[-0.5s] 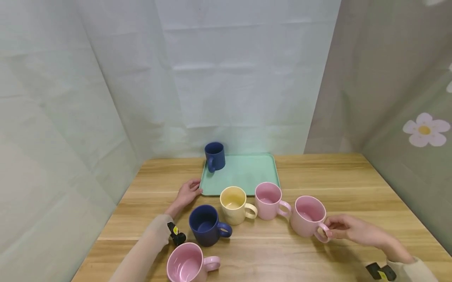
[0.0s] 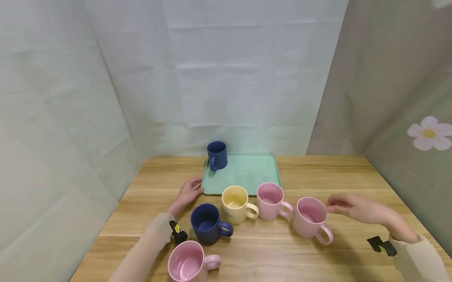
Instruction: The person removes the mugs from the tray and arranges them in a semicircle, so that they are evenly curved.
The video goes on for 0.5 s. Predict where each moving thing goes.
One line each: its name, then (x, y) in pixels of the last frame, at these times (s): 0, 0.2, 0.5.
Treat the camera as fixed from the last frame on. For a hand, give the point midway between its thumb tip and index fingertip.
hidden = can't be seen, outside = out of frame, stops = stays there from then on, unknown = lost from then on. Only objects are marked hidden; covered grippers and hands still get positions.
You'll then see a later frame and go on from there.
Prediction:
right hand: (320, 211) (310, 196) unknown

